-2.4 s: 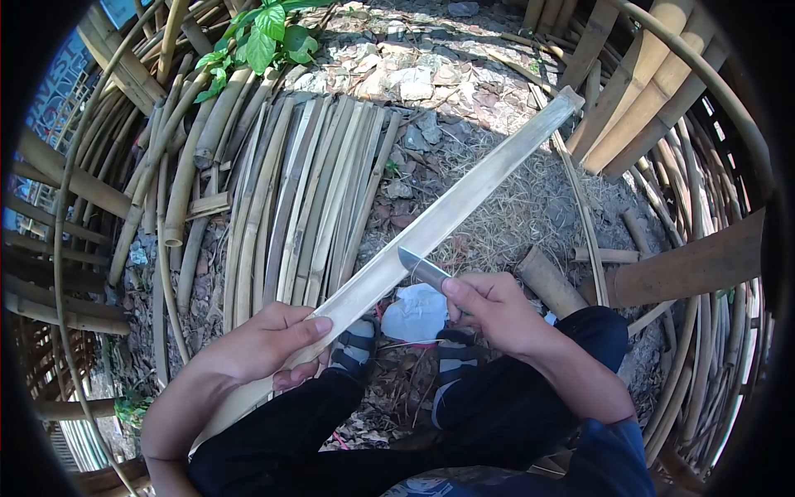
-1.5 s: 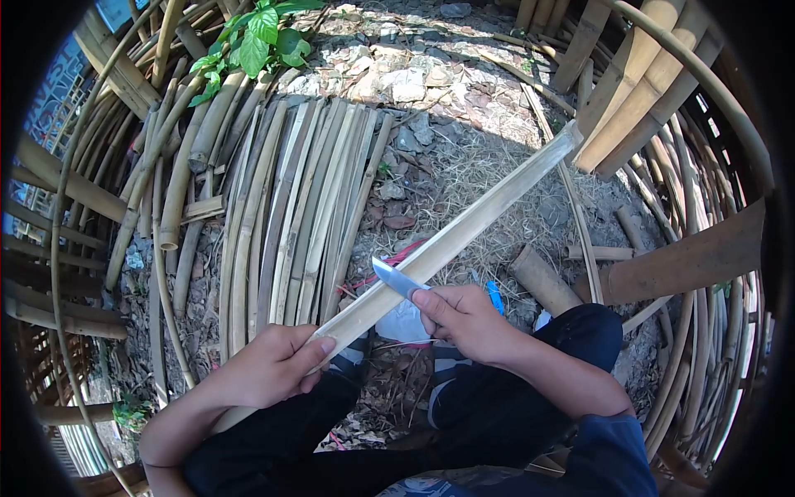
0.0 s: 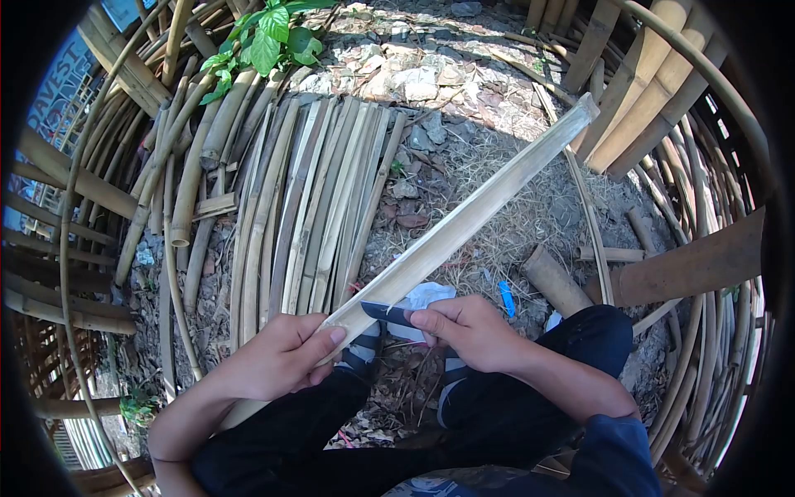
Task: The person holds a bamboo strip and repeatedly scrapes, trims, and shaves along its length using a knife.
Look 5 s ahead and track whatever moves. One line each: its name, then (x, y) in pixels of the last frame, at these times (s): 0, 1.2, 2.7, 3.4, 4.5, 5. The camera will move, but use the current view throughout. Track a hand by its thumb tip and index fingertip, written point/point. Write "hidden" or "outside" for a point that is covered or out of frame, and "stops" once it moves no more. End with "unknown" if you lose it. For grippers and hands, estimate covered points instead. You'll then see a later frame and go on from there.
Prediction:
long split bamboo strip: (410, 267) (417, 270) (414, 272) (431, 280) (431, 267) (420, 251)
knife with green handle: (405, 317) (417, 297) (395, 328) (391, 331) (399, 318) (465, 239)
left hand: (340, 329)/(331, 362) (342, 327)/(337, 365) (344, 318)/(339, 369) (350, 331)/(355, 366) (369, 344)/(351, 333) (356, 335)/(340, 335)
right hand: (413, 314)/(428, 343) (419, 301)/(434, 341) (403, 327)/(426, 351) (399, 332)/(409, 353) (391, 331)/(428, 321) (447, 261)/(474, 271)

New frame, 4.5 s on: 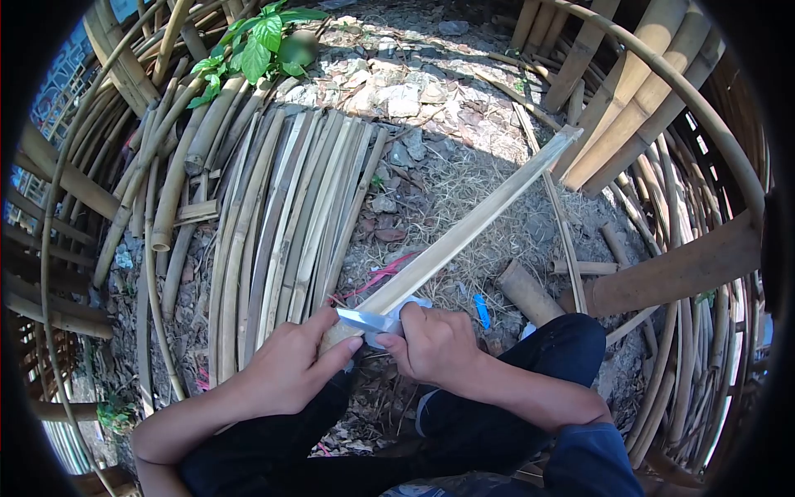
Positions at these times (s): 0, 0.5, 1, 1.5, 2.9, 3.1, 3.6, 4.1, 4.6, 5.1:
long split bamboo strip: (414, 276) (403, 261) (416, 271) (409, 264) (400, 253) (410, 256) (407, 257) (416, 251) (404, 233) (401, 232)
knife with green handle: (383, 324) (445, 251) (395, 319) (407, 304) (513, 218) (449, 255) (460, 239) (447, 254) (453, 221) (466, 212)
left hand: (356, 348)/(337, 338) (343, 340)/(326, 340) (350, 347)/(330, 348) (344, 344)/(328, 341) (324, 343)/(308, 337) (334, 347)/(309, 342) (329, 349)/(308, 349) (322, 351)/(313, 360) (317, 339)/(310, 342) (314, 334)/(306, 340)
right hand: (375, 337)/(410, 328) (428, 271)/(453, 280) (384, 331)/(419, 320) (392, 315)/(432, 305) (521, 221)/(497, 247) (459, 267)/(463, 278) (456, 250)/(478, 258) (447, 262)/(476, 264) (452, 226)/(481, 231) (461, 217)/(490, 220)

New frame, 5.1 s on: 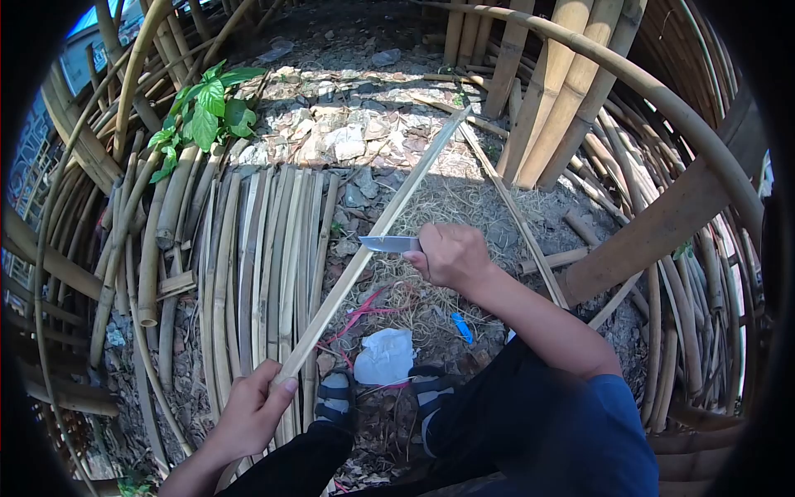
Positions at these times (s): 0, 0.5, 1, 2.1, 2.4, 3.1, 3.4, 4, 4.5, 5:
long split bamboo strip: (350, 276) (355, 277) (360, 282) (363, 287) (365, 287) (371, 288) (362, 285) (382, 290) (353, 281) (343, 280)
knife with green handle: (406, 245) (421, 227) (464, 163) (461, 168) (495, 166) (493, 152) (484, 150) (510, 151) (475, 192) (495, 186)
left hand: (291, 380)/(287, 387) (291, 385)/(286, 394) (293, 391)/(287, 400) (300, 389)/(293, 398) (299, 391)/(293, 400) (302, 392)/(293, 402) (298, 389)/(291, 397) (309, 398)/(298, 403) (296, 386)/(280, 391) (291, 382)/(273, 386)
right hand: (402, 251)/(432, 246) (425, 225)/(444, 231) (464, 172)/(480, 184) (460, 177)/(481, 186) (497, 158)/(486, 184) (477, 159)/(477, 170) (470, 159)/(471, 173) (500, 157)/(502, 162) (468, 197)/(475, 198) (494, 170)/(488, 196)

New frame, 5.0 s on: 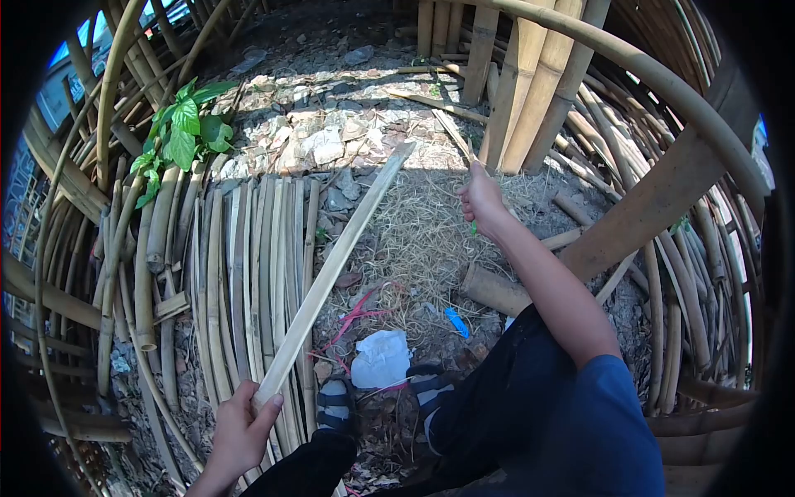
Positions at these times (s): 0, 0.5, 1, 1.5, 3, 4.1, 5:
long split bamboo strip: (319, 292) (337, 295) (334, 317) (325, 317) (330, 315) (334, 320) (343, 308)
knife with green handle: (472, 176) (359, 317) (331, 365) (337, 351) (345, 345) (364, 313) (409, 257)
left hand: (278, 399)/(263, 402) (291, 408)/(274, 406) (296, 410)/(275, 410) (290, 408)/(270, 409) (294, 408)/(275, 415) (292, 415)/(275, 422) (290, 420)/(276, 422)
right hand: (469, 160)/(466, 188) (365, 325)/(365, 342) (334, 368)/(351, 391) (343, 350)/(358, 376) (346, 344)/(365, 369) (369, 312)/(389, 343) (410, 253)/(426, 288)

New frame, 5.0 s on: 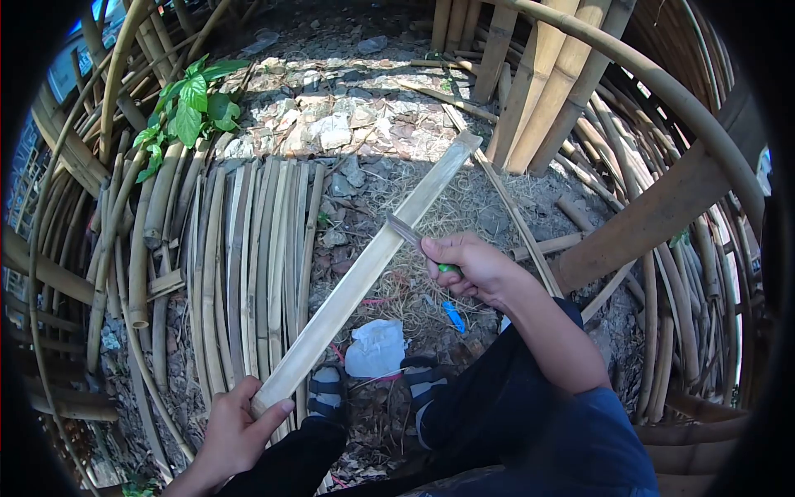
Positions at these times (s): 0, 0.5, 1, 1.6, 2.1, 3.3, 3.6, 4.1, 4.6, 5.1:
long split bamboo strip: (349, 292) (348, 291) (345, 284) (359, 278) (356, 276) (349, 258) (366, 271) (372, 274) (386, 275) (297, 230)
knife with green handle: (420, 244) (440, 206) (403, 238) (442, 204) (434, 216) (527, 150) (515, 146) (511, 143) (532, 138) (510, 170)
left hand: (288, 405)/(272, 407) (285, 405)/(271, 408) (280, 403)/(272, 406) (288, 399)/(279, 407) (284, 396)/(277, 404) (282, 395)/(272, 404) (292, 403)/(282, 406) (297, 404)/(284, 403) (297, 411)/(286, 415) (251, 378)/(244, 387)
right hand: (422, 240)/(435, 276) (448, 201)/(458, 235) (407, 230)/(429, 268) (445, 198)/(459, 236) (439, 208)/(456, 242) (526, 152)/(513, 172) (501, 140)/(501, 166) (489, 149)/(490, 162) (510, 146)/(509, 159) (496, 172)/(501, 185)

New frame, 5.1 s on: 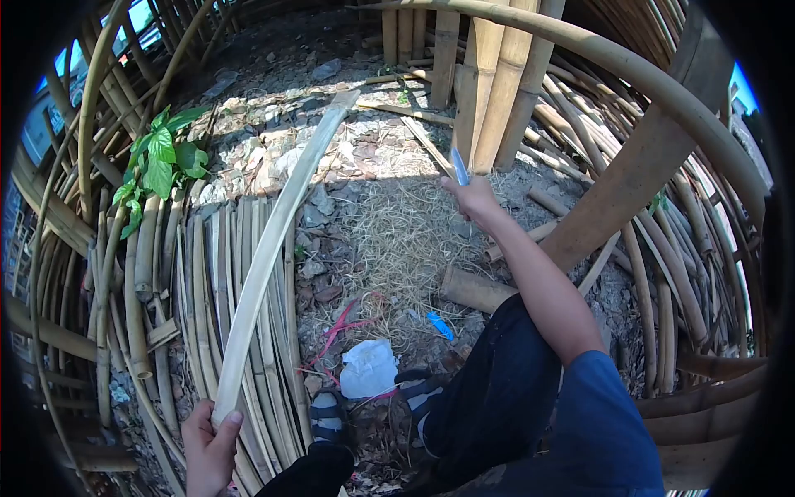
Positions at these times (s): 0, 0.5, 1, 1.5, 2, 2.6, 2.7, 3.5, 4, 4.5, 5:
long split bamboo strip: (258, 271) (297, 295) (317, 329) (303, 334) (306, 333) (300, 334) (299, 335) (301, 324) (311, 323) (309, 326) (305, 326)
knife with green handle: (462, 174) (350, 250) (305, 375) (317, 353) (303, 380) (310, 357) (311, 357) (339, 281) (309, 344) (324, 318) (339, 285)
left hand: (238, 409)/(234, 418) (268, 409)/(253, 411) (290, 418)/(280, 421) (284, 416)/(272, 421) (286, 414)/(274, 420) (282, 411)/(270, 417) (281, 412)/(269, 417) (278, 418)/(265, 424) (282, 420)/(266, 428) (278, 418)/(261, 429) (275, 424)/(260, 431)
right hand: (449, 179)/(456, 190) (353, 262)/(349, 282) (306, 380)/(327, 401) (317, 348)/(339, 372) (304, 381)/(328, 402) (307, 355)/(329, 378) (309, 353)/(332, 375) (343, 278)/(361, 307) (314, 337)/(338, 365) (326, 312)/(350, 344) (341, 279)/(363, 311)

